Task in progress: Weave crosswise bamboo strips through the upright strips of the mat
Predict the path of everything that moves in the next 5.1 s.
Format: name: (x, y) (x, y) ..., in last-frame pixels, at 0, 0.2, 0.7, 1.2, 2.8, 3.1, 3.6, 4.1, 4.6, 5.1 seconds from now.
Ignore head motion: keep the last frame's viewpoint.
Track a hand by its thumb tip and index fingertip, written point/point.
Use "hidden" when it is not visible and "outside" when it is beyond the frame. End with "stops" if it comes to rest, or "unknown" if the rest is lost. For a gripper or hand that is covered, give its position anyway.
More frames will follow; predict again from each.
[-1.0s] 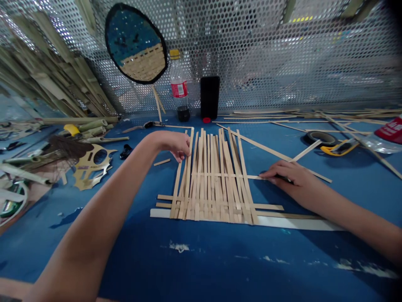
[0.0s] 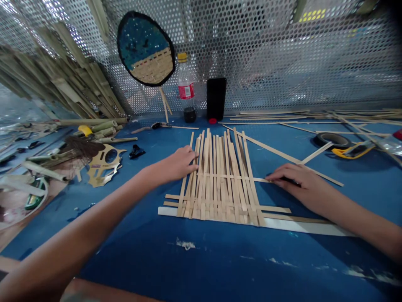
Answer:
left hand: (201, 168)/(201, 160) (198, 179)/(198, 161) (198, 183)/(196, 158) (197, 170)/(197, 155) (205, 132)/(204, 128) (203, 138)/(202, 129) (204, 140)/(204, 131) (204, 141)/(205, 133) (200, 135)/(199, 133) (204, 132)/(205, 133)

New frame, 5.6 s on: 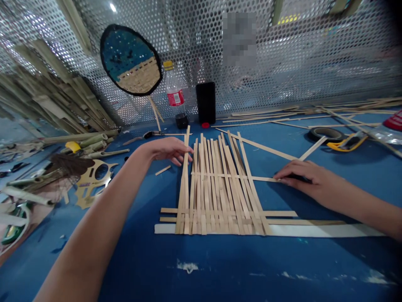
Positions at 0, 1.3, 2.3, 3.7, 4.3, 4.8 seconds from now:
left hand: (193, 151)/(193, 154) (189, 157)/(188, 157) (191, 159)/(188, 165) (188, 166)/(182, 170) (190, 165)/(184, 168) (187, 166)/(180, 166)
right hand: (279, 178)/(273, 180) (273, 176)/(267, 178) (273, 176)/(265, 179) (273, 178)/(268, 180) (269, 178)/(264, 179) (270, 178)/(264, 179)

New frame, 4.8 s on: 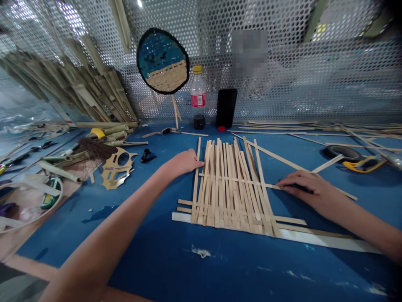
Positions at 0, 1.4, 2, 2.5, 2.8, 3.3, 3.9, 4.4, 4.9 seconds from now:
thin crosswise bamboo strip: (240, 180) (243, 180) (233, 188) (236, 189) (233, 189) (236, 188) (234, 193) (237, 198) (237, 200)
left hand: (203, 164)/(196, 163) (203, 177)/(198, 176) (190, 184)/(183, 183) (201, 187)/(204, 183) (200, 192)/(204, 187) (227, 204)/(215, 183) (218, 197)/(213, 193) (216, 201)/(213, 195) (232, 226)/(225, 195)
right hand: (283, 186)/(276, 187) (291, 186)/(289, 189) (282, 195)/(276, 197) (278, 206)/(265, 194) (269, 207)/(261, 192) (239, 206)/(246, 195) (240, 205)/(247, 201) (245, 205)/(249, 205) (236, 213)/(238, 199)

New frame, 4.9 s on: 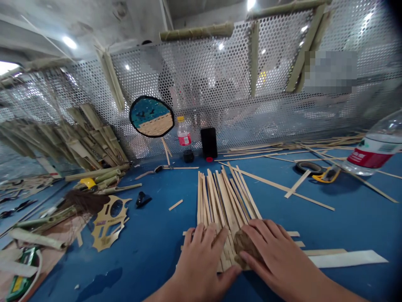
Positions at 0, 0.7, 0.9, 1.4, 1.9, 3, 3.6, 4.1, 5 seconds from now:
left hand: (242, 268)/(227, 231) (250, 271)/(225, 237) (250, 270)/(225, 241) (248, 268)/(225, 239) (195, 216)/(201, 218) (234, 271)/(217, 237) (234, 278)/(218, 245) (238, 272)/(218, 237) (238, 274)/(218, 242)
right hand: (243, 250)/(241, 233) (240, 243)/(244, 235) (240, 244)/(245, 237) (242, 245)/(248, 241) (248, 249)/(247, 240) (230, 247)/(236, 237) (237, 243)/(237, 238) (238, 245)/(234, 237) (238, 236)/(236, 238)

